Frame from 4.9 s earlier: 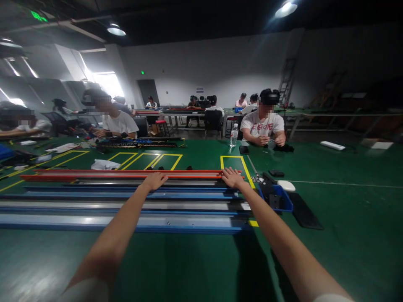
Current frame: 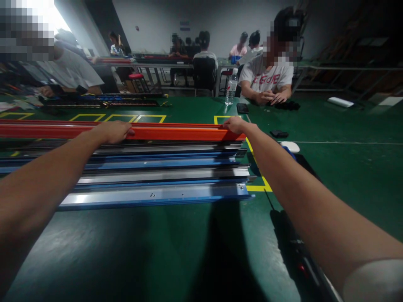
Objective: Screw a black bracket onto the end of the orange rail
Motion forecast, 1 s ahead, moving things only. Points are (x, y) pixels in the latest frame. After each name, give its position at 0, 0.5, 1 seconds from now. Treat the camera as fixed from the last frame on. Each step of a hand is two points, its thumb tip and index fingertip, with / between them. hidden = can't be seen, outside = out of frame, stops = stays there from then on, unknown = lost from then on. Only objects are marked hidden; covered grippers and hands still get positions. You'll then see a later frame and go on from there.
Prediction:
orange rail: (107, 131) (99, 130) (82, 132)
left hand: (132, 135)/(130, 132) (123, 136)/(119, 131) (105, 134)/(100, 132)

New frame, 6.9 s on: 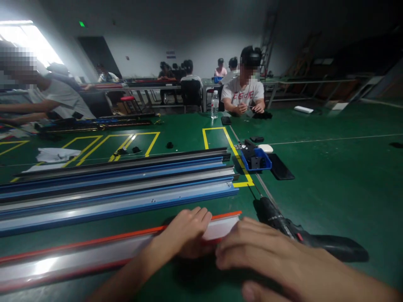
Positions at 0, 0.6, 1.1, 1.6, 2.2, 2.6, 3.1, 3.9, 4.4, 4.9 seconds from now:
orange rail: (110, 254) (116, 260) (128, 260) (127, 261) (133, 254) (129, 254) (124, 257) (129, 257) (128, 258) (133, 255)
left hand: (212, 245)/(206, 226) (221, 255)/(211, 229) (228, 257)/(217, 228) (227, 258)/(212, 231) (199, 257)/(192, 233) (193, 263)/(194, 223) (195, 262)/(196, 222) (196, 263)/(196, 226) (195, 263)/(196, 225) (194, 263)/(196, 222)
right hand: (243, 275)/(215, 252) (235, 254)/(223, 221) (240, 256)/(227, 223) (248, 257)/(230, 220) (254, 192)/(247, 184) (259, 159)/(258, 157) (257, 159)/(257, 158) (262, 162)/(263, 160) (260, 163)/(258, 161) (259, 158)/(256, 158)

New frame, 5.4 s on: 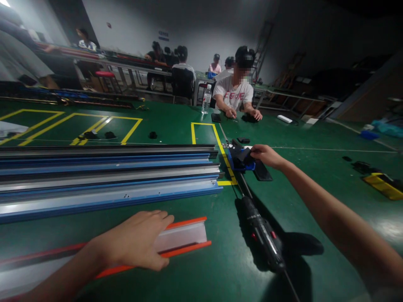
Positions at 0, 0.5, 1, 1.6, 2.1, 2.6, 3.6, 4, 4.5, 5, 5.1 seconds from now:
orange rail: (94, 259) (71, 259) (54, 262) (72, 259) (89, 259) (77, 261) (52, 267) (39, 270) (42, 268) (46, 268) (45, 269)
black bracket: (244, 156) (212, 205) (203, 222) (206, 221) stops
left hand: (165, 260)/(174, 220) (145, 260)/(156, 216) (143, 264)/(157, 212) (143, 269)/(157, 213) (141, 265)/(155, 215) (143, 268)/(157, 215) unknown
right hand: (251, 154)/(249, 156) (219, 204)/(222, 204) (213, 215)/(209, 217) (225, 191)/(223, 190) (241, 158)/(242, 159) (238, 161)/(240, 161) (239, 162)/(238, 162) (240, 161)/(239, 160) (239, 163)/(242, 165) (227, 202)/(229, 205) (223, 222)/(223, 226)

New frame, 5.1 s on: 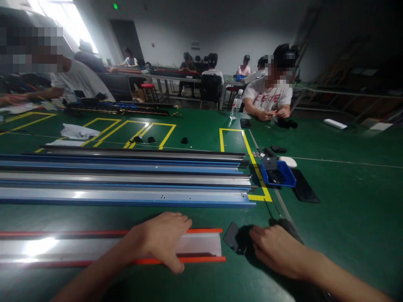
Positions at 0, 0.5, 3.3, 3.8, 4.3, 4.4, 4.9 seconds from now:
orange rail: (104, 248) (113, 255) (129, 257) stops
black and silver rail: (135, 154) (135, 154) (146, 146) (146, 145) (146, 146) (144, 146) (148, 145)
blue and silver rail: (123, 165) (123, 165) (123, 165) (123, 165) (123, 165) (123, 165) (133, 165)
left hand: (179, 272)/(189, 229) (195, 283)/(195, 245) unknown
right hand: (257, 246)/(256, 249) (261, 243)/(262, 247) (227, 145)/(231, 149) (227, 145)/(230, 149) (228, 145)/(230, 147) (228, 144)/(231, 145) (222, 165)/(224, 162)

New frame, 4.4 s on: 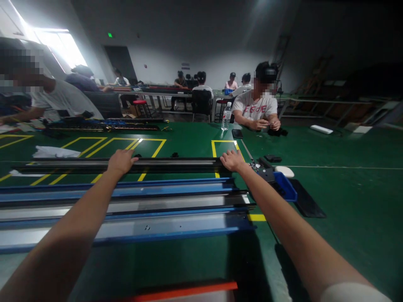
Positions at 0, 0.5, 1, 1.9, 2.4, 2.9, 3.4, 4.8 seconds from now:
blue and silver rail: (120, 189) (112, 190) (109, 192) (112, 188) (112, 183) (115, 179) (117, 177) (103, 180)
left hand: (137, 158)/(133, 154) (118, 186)/(119, 184) (123, 183)/(121, 186) (132, 178)/(134, 180) (135, 171)/(139, 161) (137, 169)/(140, 164) (137, 168)/(138, 167) (114, 199)/(115, 198)
right hand: (220, 158)/(224, 158) (216, 181)/(217, 178) (224, 184)/(223, 178) (215, 185)/(215, 168) (213, 182)/(213, 164) (212, 178)/(212, 161) (212, 177)/(211, 161) (226, 196)/(227, 191)

